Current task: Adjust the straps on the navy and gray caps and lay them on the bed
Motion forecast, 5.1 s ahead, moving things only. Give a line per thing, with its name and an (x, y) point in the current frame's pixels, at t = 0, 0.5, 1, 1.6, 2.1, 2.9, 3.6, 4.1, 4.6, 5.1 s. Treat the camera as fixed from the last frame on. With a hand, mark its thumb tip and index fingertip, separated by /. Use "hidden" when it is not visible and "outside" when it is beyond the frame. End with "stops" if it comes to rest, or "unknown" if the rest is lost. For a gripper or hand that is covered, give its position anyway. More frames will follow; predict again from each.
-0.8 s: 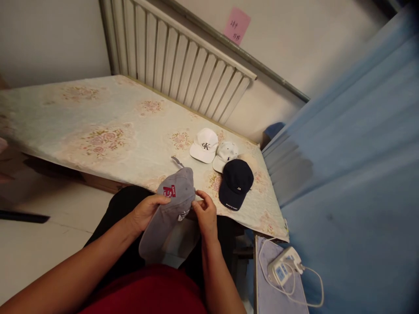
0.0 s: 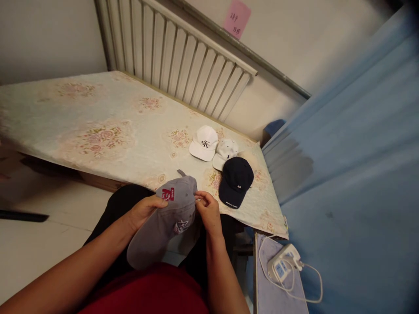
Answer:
gray baseball cap: (169, 216) (168, 217) (175, 212) (180, 208) (180, 214) (179, 224) (182, 238) (172, 232) (170, 248) (168, 248)
left hand: (166, 206)/(180, 203) (167, 206)/(181, 201) (169, 192)/(181, 192) (171, 194)/(181, 183) (175, 196)/(181, 189) (183, 202)/(186, 201) (200, 211)/(200, 219) (186, 201)/(184, 200) (189, 215)/(184, 206) (190, 215)/(185, 213)
right hand: (196, 201)/(195, 194) (200, 204)/(198, 198) (205, 202)/(204, 197) (207, 207)/(204, 203) (206, 209)/(203, 206) (201, 224)/(200, 220) (190, 212)/(188, 218) (201, 223)/(197, 215) (194, 211)/(194, 211) (187, 212)/(190, 213)

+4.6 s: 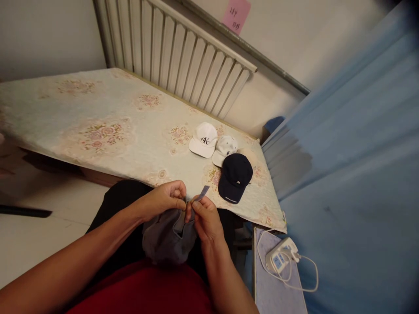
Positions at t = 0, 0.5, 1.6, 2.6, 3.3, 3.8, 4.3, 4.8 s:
left hand: (189, 206)/(184, 198) (189, 206)/(184, 204) (187, 208)/(192, 203) (182, 197)/(187, 194) (181, 198)/(185, 194) (186, 203)/(189, 204) (186, 206)/(188, 198) (177, 201)/(175, 201)
right hand: (193, 201)/(193, 202) (186, 203)/(190, 205) (193, 202)/(195, 204) (191, 204)/(185, 205) (189, 204)/(186, 209) (190, 201)/(190, 209) (188, 200)/(186, 196) (184, 217)/(181, 213)

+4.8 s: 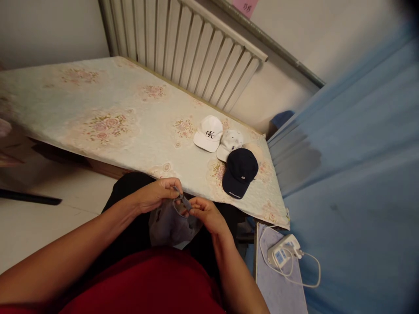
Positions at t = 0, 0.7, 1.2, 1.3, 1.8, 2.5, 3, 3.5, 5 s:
left hand: (182, 195)/(180, 194) (178, 200)/(175, 197) (186, 208)/(183, 204) (186, 208)/(183, 204) (183, 208)/(184, 205) (184, 212)/(184, 209) (188, 212)/(186, 209) (193, 207)/(193, 202) (192, 206)/(193, 205)
right hand: (189, 211)/(186, 207) (201, 201)/(196, 200) (183, 213)/(185, 204) (184, 213)/(185, 206) (190, 213)/(187, 208) (192, 214)/(192, 210) (189, 215)/(194, 210) (198, 209)/(202, 204) (198, 200)/(203, 200)

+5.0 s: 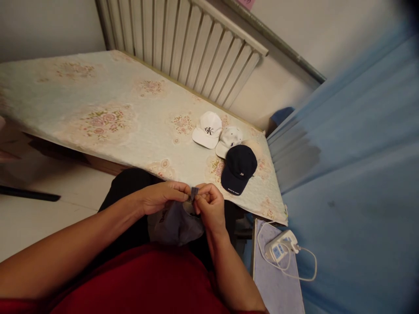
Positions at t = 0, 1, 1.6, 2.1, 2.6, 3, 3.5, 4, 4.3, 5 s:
gray baseball cap: (174, 224) (176, 224) (175, 223) (176, 221) (176, 219) (181, 209) (196, 147) (183, 164) (183, 166) (182, 168)
left hand: (189, 200)/(190, 200) (191, 198)/(189, 200) (192, 199)/(189, 199) (193, 199)/(189, 197) (194, 195)/(191, 193) (198, 187)/(195, 183) (214, 126)/(214, 121) (194, 165)/(193, 163) (193, 169)/(193, 166) (192, 171)/(193, 169)
right hand: (195, 195)/(200, 195) (194, 194)/(197, 194) (192, 194)/(197, 194) (193, 193)/(197, 193) (194, 191)/(197, 190) (198, 183)/(202, 181) (218, 124)/(223, 124) (196, 162)/(199, 161) (195, 166)/(199, 163) (192, 169)/(197, 167)

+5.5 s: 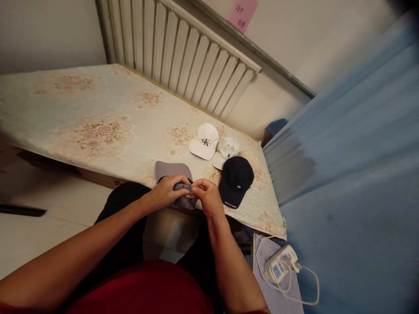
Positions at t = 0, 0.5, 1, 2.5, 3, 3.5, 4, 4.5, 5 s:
gray baseball cap: (177, 187) (177, 187) (177, 189) (173, 189) (174, 192) (172, 194) stops
left hand: (189, 190)/(189, 187) (187, 191)/(189, 189) (187, 193)/(188, 192) (184, 187)/(180, 188) (179, 190)/(175, 190) (182, 194)/(176, 198) (178, 197)/(171, 200) (180, 200)/(173, 203) (176, 195)/(172, 199)
right hand: (191, 188)/(192, 187) (189, 190)/(192, 188) (189, 190)/(193, 189) (183, 194)/(183, 186) (187, 196)/(186, 188) (181, 201)/(179, 190) (183, 199)/(183, 193) (184, 199)/(184, 195) (187, 203)/(185, 193)

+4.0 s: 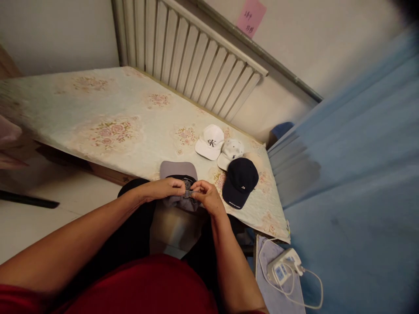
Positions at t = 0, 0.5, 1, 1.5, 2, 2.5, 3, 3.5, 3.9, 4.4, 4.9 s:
gray baseball cap: (181, 190) (181, 190) (180, 190) (181, 190) (182, 197) (182, 199) (180, 202) (182, 204) stops
left hand: (188, 193)/(180, 196) (189, 196)/(182, 199) (185, 191)/(181, 195) (176, 198)/(174, 193) (170, 191)/(179, 184) (176, 188)/(175, 194) (180, 189)/(177, 193) (186, 195)/(184, 199) (187, 196)/(185, 200) (185, 200)/(182, 201) (187, 200)/(181, 201)
right hand: (192, 195)/(192, 189) (193, 195)/(193, 191) (195, 200)/(193, 190) (201, 188)/(202, 187) (204, 183)/(204, 184) (203, 186)/(204, 186) (199, 197)/(198, 197) (198, 197)/(197, 199) (193, 198)/(193, 200) (191, 200)/(193, 202) (190, 199)/(193, 202)

